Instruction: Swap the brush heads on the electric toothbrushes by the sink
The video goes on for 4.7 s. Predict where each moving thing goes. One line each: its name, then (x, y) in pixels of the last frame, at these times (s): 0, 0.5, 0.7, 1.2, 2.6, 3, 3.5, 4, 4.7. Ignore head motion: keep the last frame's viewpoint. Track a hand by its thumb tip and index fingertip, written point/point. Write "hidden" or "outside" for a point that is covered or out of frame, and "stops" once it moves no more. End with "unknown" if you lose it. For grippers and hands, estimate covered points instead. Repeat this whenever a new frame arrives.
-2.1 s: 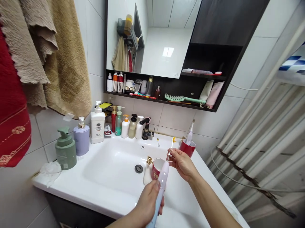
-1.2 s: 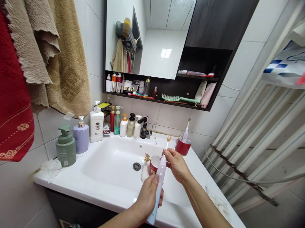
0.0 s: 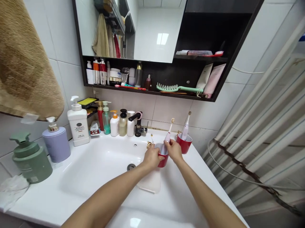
pink and blue electric toothbrush handle: (165, 144) (170, 127) (170, 126) (165, 127) stops
Hello Kitty electric toothbrush handle: (185, 133) (185, 133) (185, 133) hidden (189, 145) (161, 159) (139, 176) (137, 204) (141, 207)
red cup with gold handle: (162, 157) (167, 137) stops
red cup with gold handle: (184, 144) (184, 144) (184, 144) (184, 144) (180, 155) (154, 177) (152, 175) stops
white brush head with yellow bristles: (171, 125) (173, 113) (172, 113) (167, 112) stops
white brush head with beige bristles: (189, 117) (189, 117) (189, 117) (189, 117) (202, 126) (167, 135) (140, 133) (151, 150) (152, 153)
left hand: (163, 158)/(161, 155) (169, 138)/(168, 136) (169, 137)/(168, 133) unknown
right hand: (165, 141)/(164, 142) (169, 126)/(168, 127) (169, 126)/(169, 125) (176, 125)/(185, 115) (180, 157)/(182, 155) (157, 178)/(157, 174) (153, 177)/(155, 179) (148, 159)/(144, 164) (149, 158)/(148, 163)

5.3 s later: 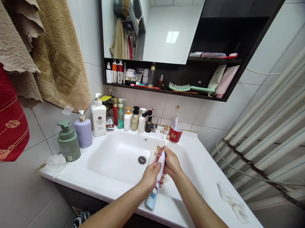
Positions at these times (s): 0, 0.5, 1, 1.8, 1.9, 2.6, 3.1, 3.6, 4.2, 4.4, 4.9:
Hello Kitty electric toothbrush handle: (157, 181) (155, 176) (152, 167) (154, 173) (158, 182) (162, 198) (163, 196) (162, 192) (161, 184) (161, 182) (168, 155)
white brush head with beige bristles: (167, 141) (171, 137) (160, 132) (157, 134) stops
white brush head with dark bristles: (162, 135) (162, 135) (164, 135) (168, 135) (176, 138) (177, 144) (175, 145) (175, 144) (175, 140) (175, 139) (181, 124)
left hand: (162, 161)/(164, 167) (160, 158)/(161, 166) (154, 148)/(156, 157) (156, 154)/(159, 162) (162, 161)/(165, 170) (167, 175)/(169, 184) (165, 169)/(170, 179) (167, 168)/(170, 177) (166, 164)/(169, 171) (164, 162)/(168, 170) (164, 144)/(168, 146)
right hand: (164, 145)/(163, 149) (166, 137)/(164, 140) (158, 133)/(158, 135) (167, 141)/(167, 143) (172, 142)/(172, 144) (172, 149)/(173, 153) (169, 150)/(169, 155) (170, 149)/(170, 154) (169, 146)/(169, 151) (169, 145)/(168, 149) (174, 138)/(171, 139)

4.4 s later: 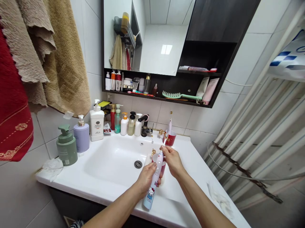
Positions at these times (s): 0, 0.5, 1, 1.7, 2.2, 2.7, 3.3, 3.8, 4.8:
pink and blue electric toothbrush handle: (170, 128) (170, 128) (170, 128) (170, 128) (170, 128) (171, 132) (158, 156) (160, 150) (154, 173)
Hello Kitty electric toothbrush handle: (154, 181) (161, 156) (160, 156) (190, 140) (188, 135) stops
red cup with gold handle: (169, 139) (169, 139) (169, 139) (169, 139) (169, 139) (170, 141) (159, 168) (157, 166) (157, 166)
red cup with gold handle: (160, 166) (160, 166) (161, 165) (189, 150) (187, 145) stops
white brush head with yellow bristles: (171, 116) (171, 116) (171, 116) (171, 116) (171, 116) (173, 118) (157, 134) (166, 123) (164, 138)
white brush head with dark bristles: (165, 140) (171, 127) (163, 138) (195, 123) (191, 121) stops
left hand: (156, 162)/(160, 169) (158, 146)/(161, 148) (159, 170)/(161, 167) (187, 150)/(190, 149) (187, 143)/(188, 141) (169, 140)/(170, 139) (157, 168)/(160, 167) (154, 152)/(155, 152) (155, 160)/(158, 168)
right hand: (161, 146)/(160, 150) (166, 140)/(163, 141) (161, 146)/(159, 147) (191, 132)/(190, 134) (190, 128)/(188, 130) (181, 143)/(179, 143) (157, 150)/(157, 147) (163, 139)/(160, 137) (161, 143)/(159, 145)

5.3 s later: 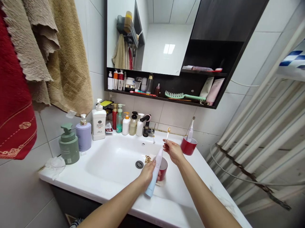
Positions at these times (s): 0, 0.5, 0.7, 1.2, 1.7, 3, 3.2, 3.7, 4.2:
pink and blue electric toothbrush handle: (155, 172) (149, 161) (151, 162) (150, 161) (154, 168) (160, 181) (161, 181) (160, 178) (161, 175)
white brush head with yellow bristles: (167, 136) (161, 137) (159, 138) stops
white brush head with beige bristles: (154, 139) (154, 139) (154, 139) (154, 136) (167, 138) stops
left hand: (155, 159)/(159, 167) (149, 149)/(153, 156) (150, 149)/(154, 156) (149, 147)/(153, 155) (153, 153)/(158, 162) (161, 163)/(166, 173) (161, 163)/(166, 173) (160, 161)/(164, 171) (161, 160)/(165, 169)
right hand: (165, 141)/(164, 141) (161, 140)/(162, 140) (159, 140)/(159, 140) (154, 137)/(155, 138) (163, 139)/(163, 141) (166, 144)/(170, 149) stops

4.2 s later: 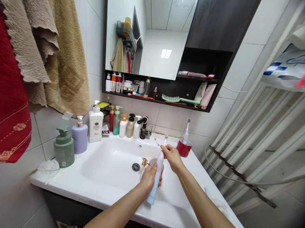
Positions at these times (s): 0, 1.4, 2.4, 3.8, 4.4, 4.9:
pink and blue electric toothbrush handle: (157, 177) (156, 157) (154, 164) (152, 168) (154, 171) (157, 164)
white brush head with beige bristles: (165, 141) (148, 129) (146, 129) (146, 132) (148, 132) (156, 129)
left hand: (158, 162)/(161, 171) (149, 132)/(151, 134) (150, 135)/(151, 138) (149, 134)/(151, 138) (151, 138)/(152, 142) (151, 145)/(156, 151)
right hand: (161, 145)/(164, 151) (155, 162)/(154, 155) (153, 166)/(149, 161) (151, 170)/(148, 162) (152, 170)/(149, 165) (154, 164)/(149, 161)

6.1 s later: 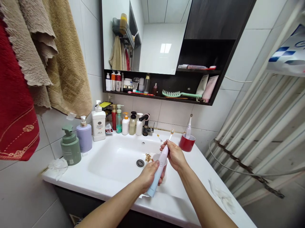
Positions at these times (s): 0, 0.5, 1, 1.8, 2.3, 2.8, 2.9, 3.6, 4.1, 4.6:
pink and blue electric toothbrush handle: (158, 171) (161, 168) (160, 151) (162, 153) (172, 131) (174, 127) (174, 127) hidden hidden (173, 126)
red cup with gold handle: (159, 165) (159, 165) (159, 165) (162, 165) (170, 139) (172, 136) (172, 136) (177, 136) (175, 136) (173, 136)
white brush head with beige bristles: (171, 136) (172, 131) (166, 122) (165, 133) (174, 116) (176, 115) (176, 115) (176, 114) (178, 112) (174, 114)
left hand: (159, 159)/(165, 169) (165, 163)/(164, 169) (165, 153)/(164, 154) (164, 171)/(159, 151) (172, 142)/(168, 128) (175, 138)/(171, 126) (175, 138)/(171, 125) (188, 125)/(176, 110) (176, 117)/(185, 134) (174, 135)/(173, 131)
right hand: (166, 139)/(165, 144) (167, 136)/(166, 141) (160, 146)/(159, 144) (162, 152)/(161, 147) (171, 131)/(169, 131) (172, 127)/(172, 129) (172, 128)/(172, 128) (188, 125)/(201, 113) (205, 121)/(195, 134) (190, 139)/(191, 138)

